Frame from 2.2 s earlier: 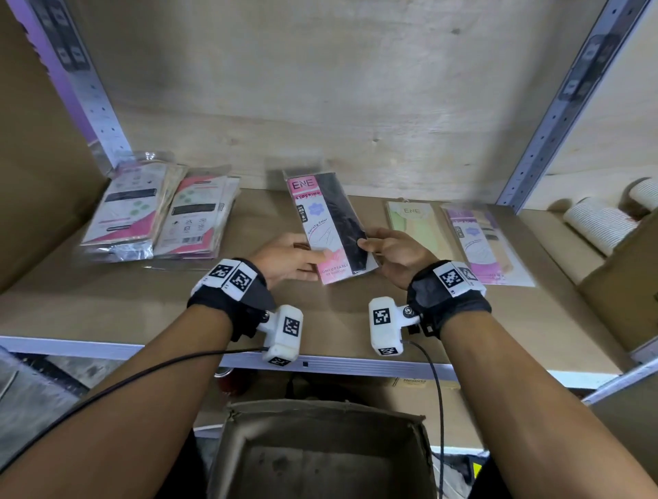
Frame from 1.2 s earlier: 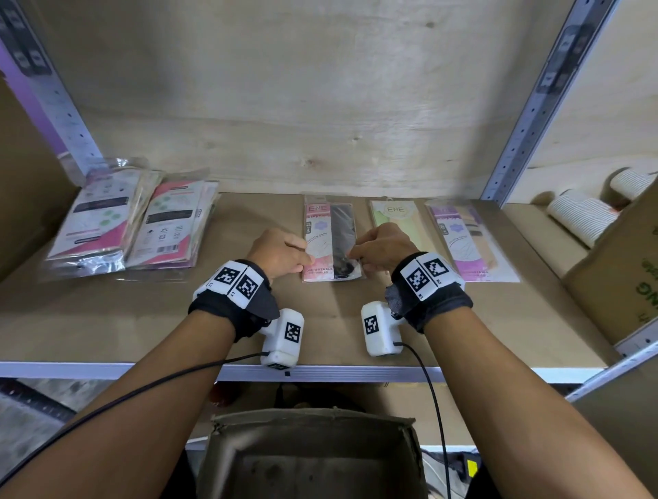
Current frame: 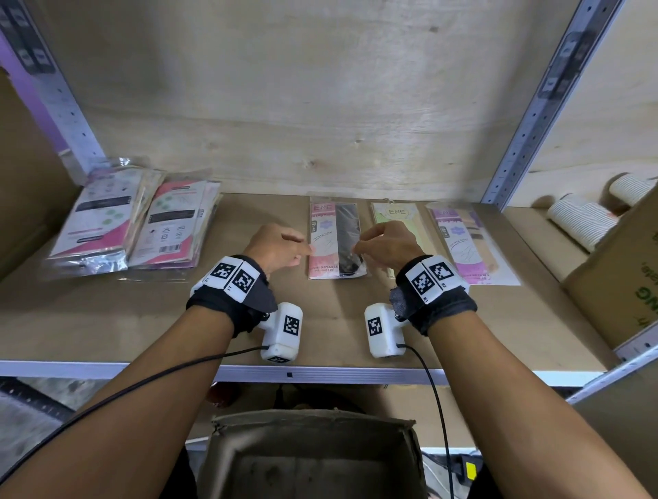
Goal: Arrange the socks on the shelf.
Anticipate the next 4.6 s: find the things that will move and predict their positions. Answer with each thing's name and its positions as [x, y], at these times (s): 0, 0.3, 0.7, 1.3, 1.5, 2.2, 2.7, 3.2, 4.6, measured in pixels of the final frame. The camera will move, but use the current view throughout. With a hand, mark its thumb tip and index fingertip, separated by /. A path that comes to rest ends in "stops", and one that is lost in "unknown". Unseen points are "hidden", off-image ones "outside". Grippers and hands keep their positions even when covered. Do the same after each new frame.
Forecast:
beige stocking pack with pink label: [174, 221] [174, 221] [174, 221] [181, 230] [211, 228] [302, 225] [339, 238] [339, 263] [256, 224]
left hand: [312, 250]/[307, 238] [246, 217]/[245, 210] [133, 208]/[135, 205] [136, 221]/[138, 217] [176, 205]/[173, 217] [285, 210]/[289, 206] [298, 195]/[304, 203] [271, 199]/[275, 220] [239, 225]/[244, 235]
right hand: [355, 248]/[360, 242] [314, 233]/[316, 229] [204, 229]/[215, 232] [196, 257]/[200, 253] [238, 246]/[234, 236] [340, 234]/[351, 221] [371, 249]/[363, 243] [382, 270]/[371, 260] [275, 249]/[284, 242]

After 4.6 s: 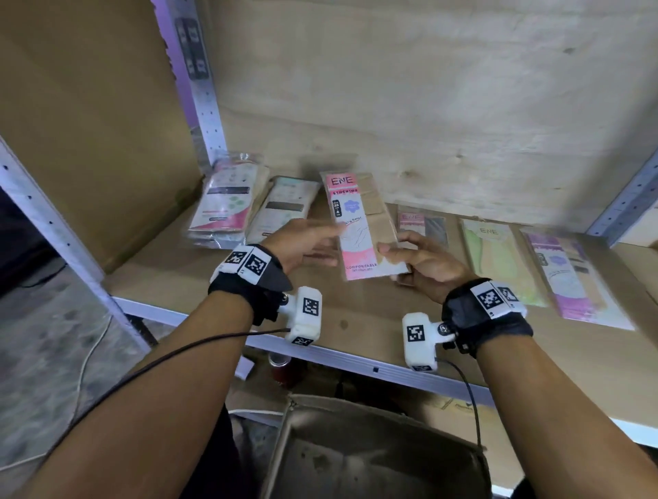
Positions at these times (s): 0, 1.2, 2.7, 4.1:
beige stocking pack with pink label: [361, 224] [345, 241] [367, 235] [367, 235]
fishnet stocking pack with blue label: [283, 209] [283, 209] [283, 209] [307, 222]
left hand: [345, 224]/[344, 234] [328, 240]/[315, 246] [286, 215]/[292, 209] [278, 235]/[281, 206]
right hand: [376, 250]/[386, 245] [360, 267]/[370, 259] [355, 244]/[354, 239] [330, 210]/[324, 208]

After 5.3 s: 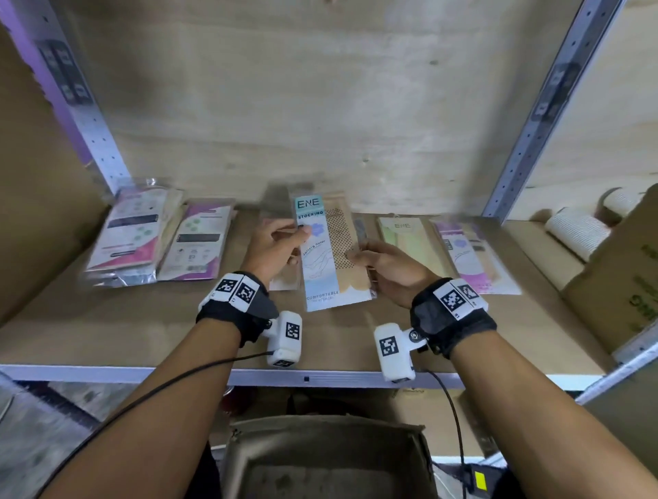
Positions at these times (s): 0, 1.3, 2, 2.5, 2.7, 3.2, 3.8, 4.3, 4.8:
fishnet stocking pack with blue label: [331, 250] [354, 294] [436, 233] [471, 245] [472, 249] stops
left hand: [308, 229]/[304, 227] [293, 226]/[300, 247] [428, 252]/[429, 249] [467, 256]/[457, 253] [467, 256]/[463, 253] [467, 260]/[451, 249] [461, 234]/[446, 228] [337, 237]/[337, 232] [194, 237]/[197, 240]
right hand: [348, 259]/[341, 256] [392, 296]/[386, 290] [466, 244]/[457, 248] [492, 264]/[500, 256] [489, 270]/[497, 263] [495, 271]/[508, 264] [506, 254]/[515, 247] [413, 242]/[408, 242] [284, 250]/[278, 251]

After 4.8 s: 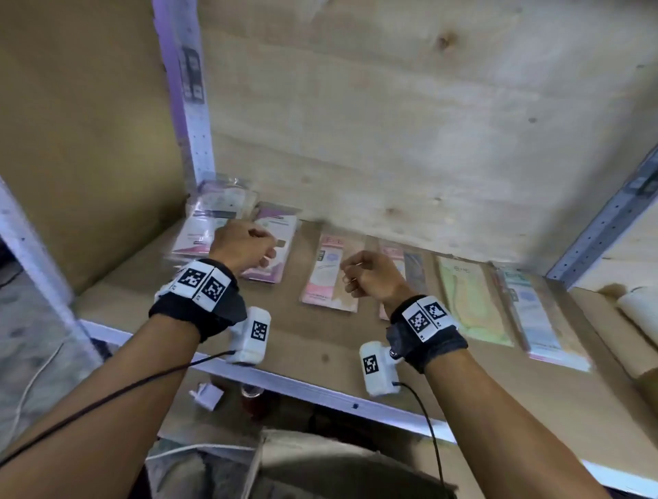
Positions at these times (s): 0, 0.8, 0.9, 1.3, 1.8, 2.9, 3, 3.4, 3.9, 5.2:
beige stocking pack with purple label: [273, 243] [272, 241] [271, 241] [285, 234] [303, 228] [367, 320] [364, 320] [355, 306] [355, 301] [475, 268]
left hand: [272, 242]/[275, 245] [244, 227]/[248, 232] [243, 228]/[247, 232] [269, 209]/[262, 222] [295, 211]/[300, 215] [320, 246]/[314, 262] [319, 244]/[309, 261] [322, 231]/[320, 252] [287, 226]/[301, 244] [472, 296]/[467, 282]
right hand: [350, 271]/[344, 271] [266, 259]/[272, 258] [269, 256]/[272, 253] [302, 239]/[298, 231] [339, 256]/[337, 242] [408, 330]/[395, 313] [408, 331]/[394, 312] [399, 322]/[387, 307] [400, 318]/[392, 306] [505, 301]/[519, 290]

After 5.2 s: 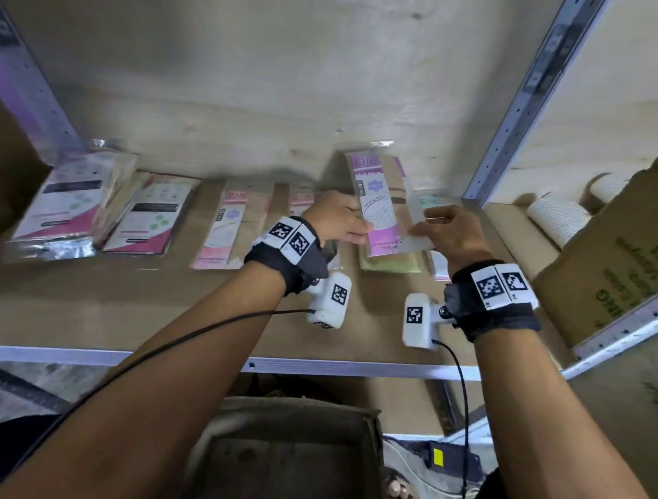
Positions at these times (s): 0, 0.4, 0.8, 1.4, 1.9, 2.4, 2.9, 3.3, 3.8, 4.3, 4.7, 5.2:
beige stocking pack with purple label: [386, 201] [437, 220] [447, 231] stops
black stocking pack with pink label: [152, 213] [152, 213] [152, 213] [152, 213] [152, 213] [152, 213] [152, 213] [152, 213] [152, 213] [150, 214] [196, 204] [225, 198]
left hand: [370, 230]/[369, 216] [429, 251]/[424, 235] [451, 252]/[430, 234] [449, 250]/[427, 231] [447, 251]/[426, 232] [436, 237]/[426, 229] [288, 208]/[289, 200] [154, 201]/[160, 206] [60, 192]/[66, 205] [70, 185]/[69, 194] [137, 228]/[146, 195] [202, 195]/[200, 207]
right hand: [405, 229]/[421, 215] [464, 245]/[474, 237] [483, 255]/[491, 250] [476, 260]/[484, 253] [475, 260]/[481, 257] [472, 250]/[488, 246] [355, 231]/[352, 224] [260, 240]/[258, 239] [139, 223]/[172, 218] [163, 220]/[175, 200] [207, 189]/[200, 190] [262, 219]/[257, 217]

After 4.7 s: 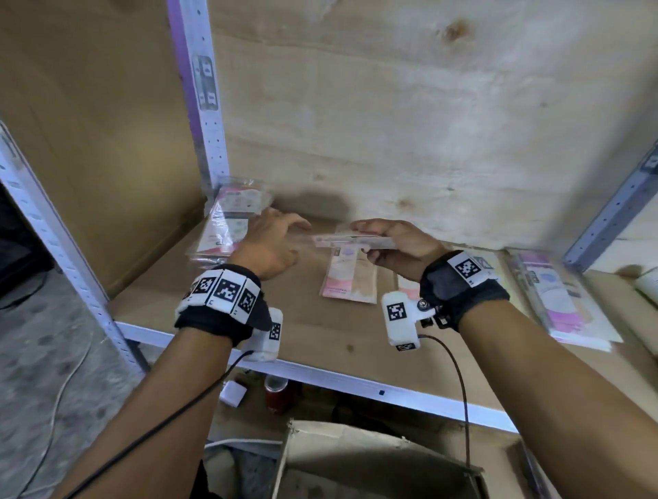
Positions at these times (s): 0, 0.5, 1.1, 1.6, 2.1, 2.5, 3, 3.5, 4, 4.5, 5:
black stocking pack with pink label: [344, 241] [379, 240] [377, 273] [385, 277] [384, 275] [384, 274] [386, 274] [390, 273] [405, 251] [409, 250] [431, 242]
left hand: [300, 255]/[308, 229] [371, 236]/[368, 245] [346, 212]/[337, 217] [327, 213]/[323, 241] [332, 214]/[341, 239] [326, 205]/[343, 238] [333, 213]/[325, 243] [320, 222]/[333, 242] [410, 276]/[400, 285] [396, 282]/[397, 280] [413, 269]/[407, 266]
right hand: [362, 230]/[352, 230] [408, 261]/[403, 259] [415, 292]/[406, 288] [435, 289]/[430, 283] [437, 286]/[433, 281] [437, 285]/[434, 280] [437, 282]/[438, 283] [442, 279]/[443, 279] [429, 276]/[444, 276] [429, 271]/[437, 277] [448, 266]/[451, 268]

